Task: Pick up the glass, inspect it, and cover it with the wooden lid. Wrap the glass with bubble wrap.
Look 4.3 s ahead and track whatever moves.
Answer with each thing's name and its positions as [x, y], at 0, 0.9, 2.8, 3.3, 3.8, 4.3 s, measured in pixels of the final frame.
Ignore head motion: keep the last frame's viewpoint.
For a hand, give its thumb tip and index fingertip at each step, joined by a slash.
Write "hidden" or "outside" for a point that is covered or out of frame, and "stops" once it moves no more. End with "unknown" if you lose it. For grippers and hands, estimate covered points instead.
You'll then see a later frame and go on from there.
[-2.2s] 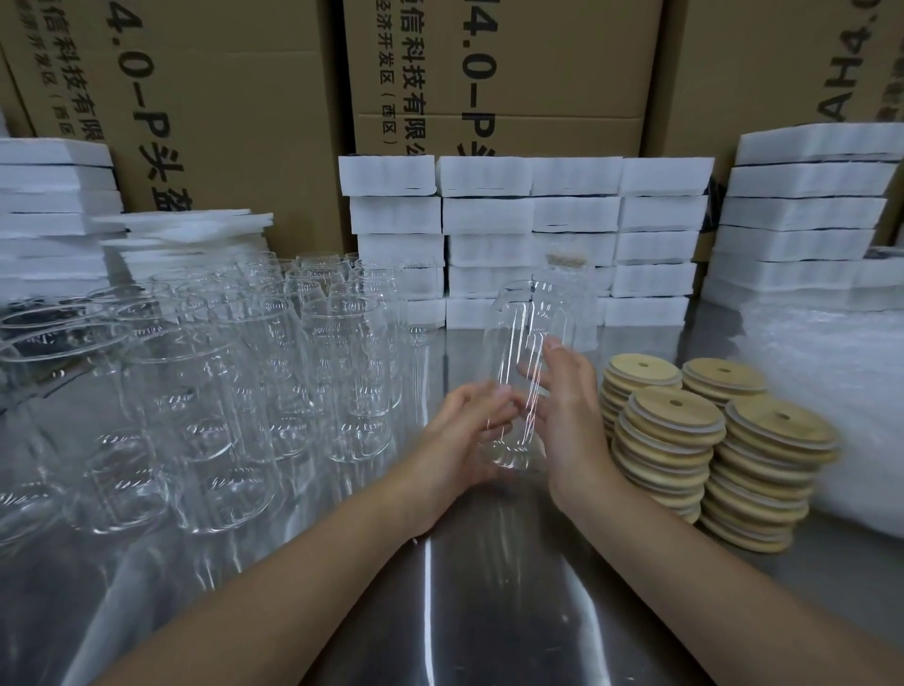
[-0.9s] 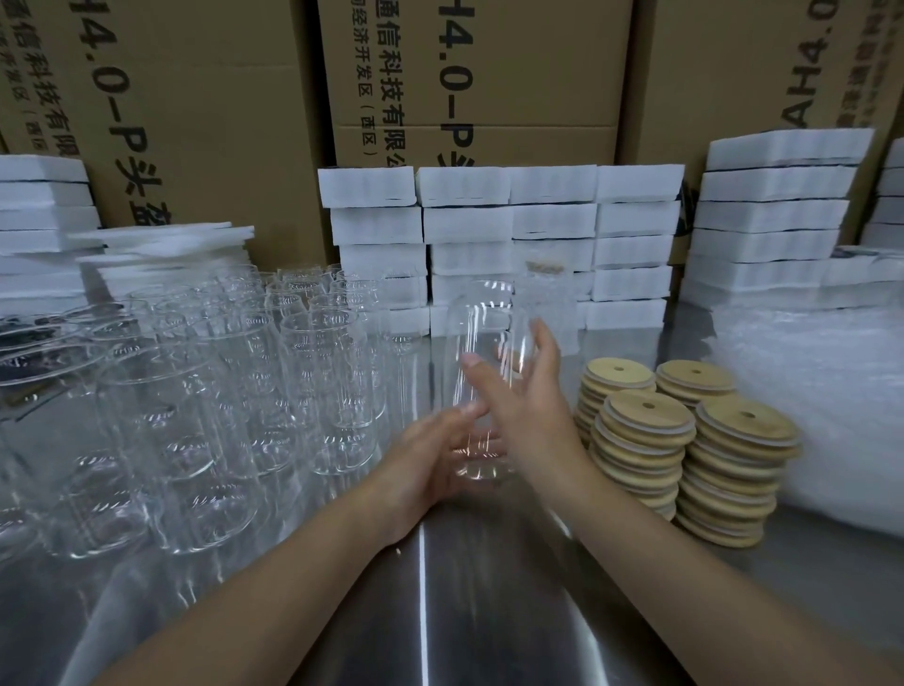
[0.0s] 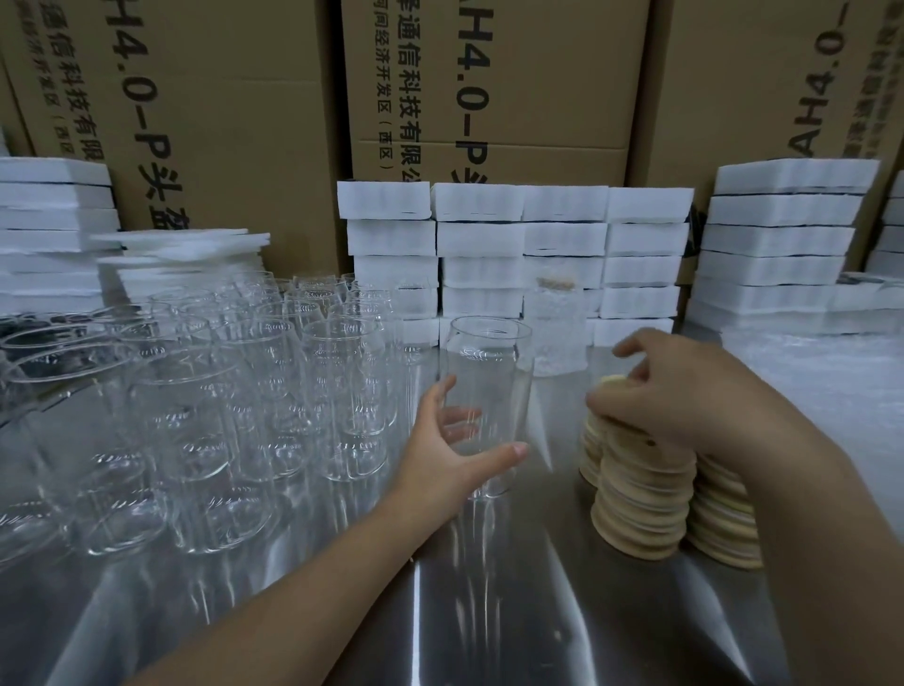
clear drinking glass: [484, 406] [503, 420] [475, 402] [443, 352] [419, 349] [449, 374]
round wooden lid: [646, 424] [517, 340] [471, 313] [429, 270] [389, 259] [416, 280]
bubble wrap pouch: hidden hidden [800, 384] [555, 419] [507, 436] [517, 436]
left hand: [525, 449]/[458, 368] [541, 479]/[481, 379] [518, 436]/[467, 379] [504, 406]/[430, 337] [486, 377]/[401, 320] [502, 409]/[441, 346]
right hand: [584, 390]/[603, 345] [519, 347]/[493, 308] [831, 407]/[850, 411] [531, 385]/[539, 345] [452, 506]/[462, 450] [488, 412]/[490, 444]

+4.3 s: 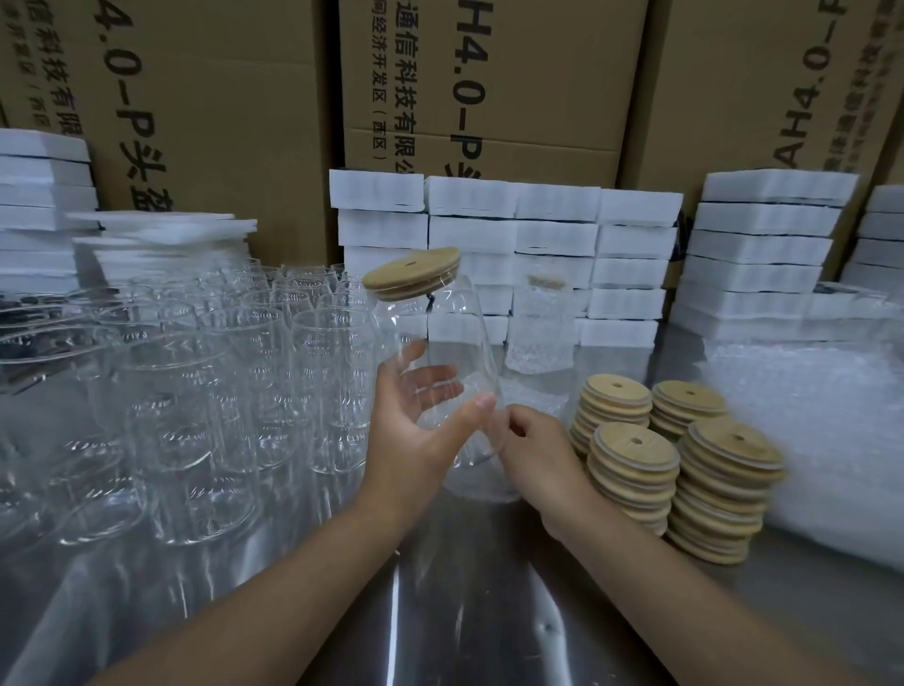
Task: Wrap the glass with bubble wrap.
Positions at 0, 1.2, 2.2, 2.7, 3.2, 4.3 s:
clear drinking glass: [441, 368] [516, 363] [531, 361] [475, 389] [445, 405] [477, 305]
round wooden lid: [411, 272] [579, 315] [563, 291] [472, 321] [424, 340] [501, 262]
bubble wrap pouch: [506, 431] [481, 390] [503, 395] [478, 422] [449, 412] [473, 301]
left hand: [493, 404]/[433, 339] [496, 425]/[454, 338] [508, 433]/[459, 331] [529, 449]/[459, 348] [467, 380]/[384, 317] [522, 491]/[471, 394]
right hand: [478, 407]/[479, 439] [470, 383]/[544, 335] [472, 378]/[552, 334] [447, 402]/[505, 331] [420, 483]/[472, 341] [463, 282]/[520, 255]

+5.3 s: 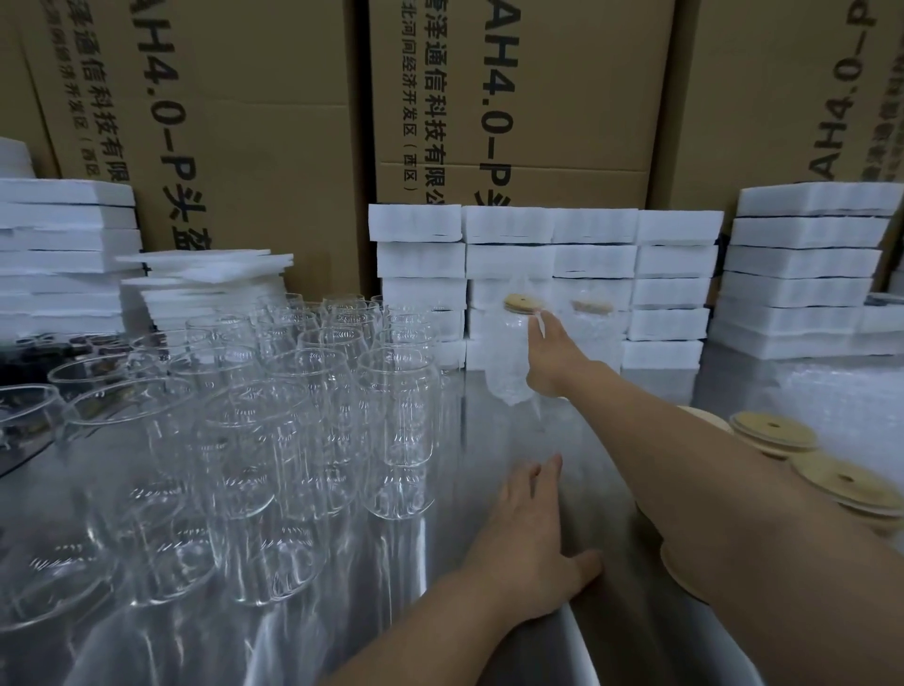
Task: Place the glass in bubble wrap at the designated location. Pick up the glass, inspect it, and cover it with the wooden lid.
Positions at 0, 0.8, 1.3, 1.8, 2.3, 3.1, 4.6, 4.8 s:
clear drinking glass: [400, 434] [400, 434] [439, 420] [544, 393] [504, 438] [505, 438] [520, 416] [522, 421]
left hand: [601, 548]/[558, 443] [585, 540]/[564, 494] [597, 550]/[562, 484] [550, 473]/[488, 421] [544, 471]/[471, 413] [505, 490]/[459, 402] [572, 473]/[471, 390] [558, 474]/[483, 395]
right hand: [543, 369]/[540, 314] [407, 314]/[402, 330] [453, 386]/[471, 379] [531, 422]/[548, 423] [508, 475]/[543, 372] [495, 491]/[543, 390] [538, 424]/[567, 362] [532, 431]/[565, 366]

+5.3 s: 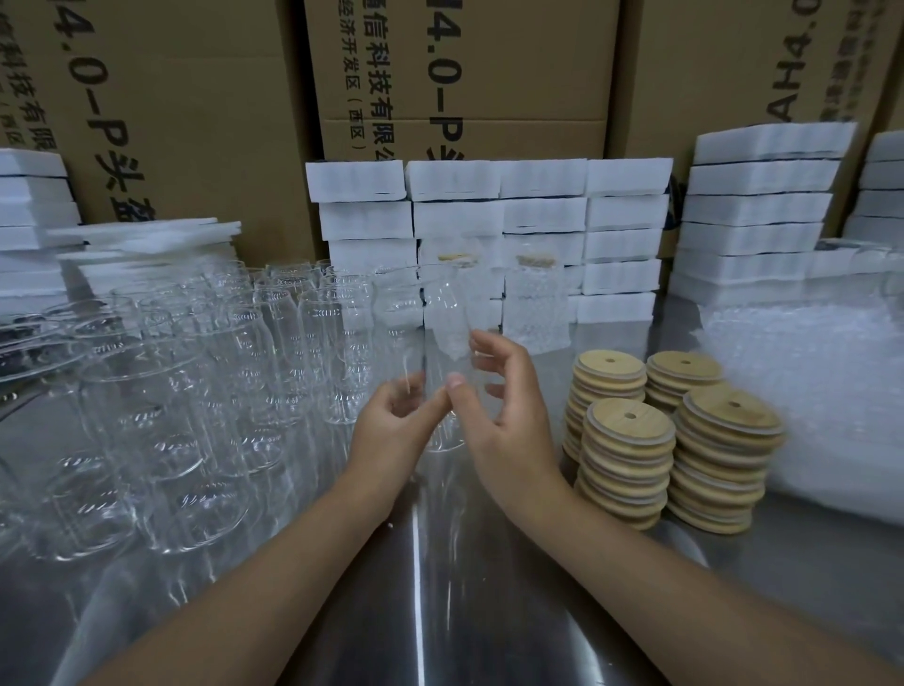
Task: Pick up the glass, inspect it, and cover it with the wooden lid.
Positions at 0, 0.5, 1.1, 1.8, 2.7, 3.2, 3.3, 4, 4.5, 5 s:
clear drinking glass: [424, 354] [439, 390] [453, 394] [459, 371] [481, 365] [489, 373] [494, 375] [466, 378] [447, 379] [468, 380]
round wooden lid: [609, 365] [609, 365] [609, 365] [609, 365] [609, 365] [609, 365] [609, 365] [609, 365] [611, 363] [580, 265]
left hand: [464, 384]/[432, 369] [406, 347]/[484, 398] [414, 345]/[506, 406] [419, 358]/[457, 356] [474, 384]/[449, 332] [497, 392]/[470, 375] [495, 402]/[464, 365] [485, 404]/[459, 360] [486, 427]/[423, 355] [490, 446]/[438, 355]
right hand: [450, 376]/[466, 332] [399, 420]/[449, 335] [408, 408]/[456, 338] [461, 367]/[474, 313] [485, 341]/[500, 327] [477, 346]/[512, 330] [475, 348]/[530, 323] [464, 331]/[492, 290] [573, 363]/[598, 350] [537, 274]/[582, 216]

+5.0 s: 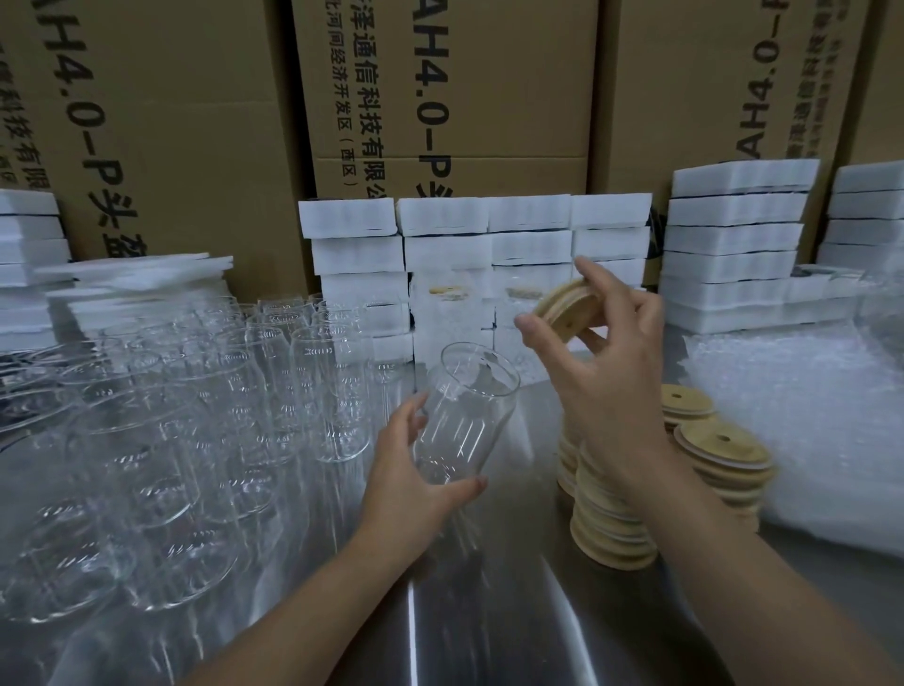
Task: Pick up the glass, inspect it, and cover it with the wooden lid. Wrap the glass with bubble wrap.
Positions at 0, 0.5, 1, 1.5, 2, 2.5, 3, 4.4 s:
clear drinking glass: [462, 417] [467, 424] [462, 430] [455, 425] [446, 415] [426, 394] [401, 366] [408, 391]
round wooden lid: [568, 310] [494, 365] [481, 374] [472, 372] [447, 340] [414, 304] [389, 277] [364, 306]
bubble wrap pouch: hidden hidden hidden hidden [794, 392] [637, 378] [485, 494] [483, 470]
left hand: [485, 484]/[431, 393] [493, 490]/[443, 398] [494, 488]/[442, 391] [492, 478]/[431, 381] [486, 461]/[412, 375] [460, 429]/[397, 364] [451, 405]/[354, 329] [427, 403]/[387, 367]
right hand: [527, 317]/[568, 260] [474, 374]/[478, 337] [455, 392]/[453, 331] [433, 396]/[439, 326] [733, 401]/[783, 386] [611, 307]/[630, 333] [456, 453]/[452, 457] [471, 433]/[466, 447]

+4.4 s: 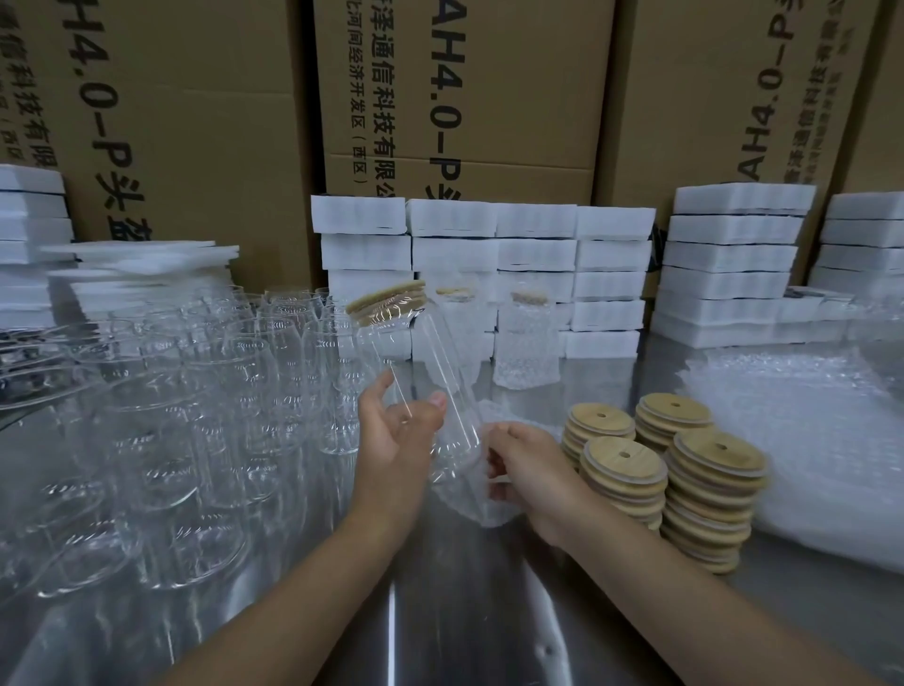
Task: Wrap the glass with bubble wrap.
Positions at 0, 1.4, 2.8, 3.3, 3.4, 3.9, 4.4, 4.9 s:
clear drinking glass: [421, 386] [492, 395] [467, 409] [433, 430] [445, 422] [425, 371] [478, 345] [474, 338]
round wooden lid: [387, 301] [557, 339] [475, 345] [425, 362] [461, 360] [475, 335] [508, 308] [493, 303]
bubble wrap pouch: [487, 467] [460, 423] [465, 442] [427, 431] [442, 418] [415, 357] [471, 343] [470, 334]
left hand: [440, 399]/[400, 362] [418, 408]/[441, 415] [503, 468]/[450, 381] [455, 381]/[383, 331] [469, 396]/[397, 327] [491, 455]/[419, 350] [505, 515]/[452, 416] [508, 514]/[465, 432]
right hand: [477, 431]/[472, 444] [462, 407]/[522, 375] [449, 429]/[486, 363] [405, 503]/[452, 384] [408, 482]/[478, 373] [413, 390]/[498, 270] [479, 337]/[519, 308] [500, 370]/[501, 308]

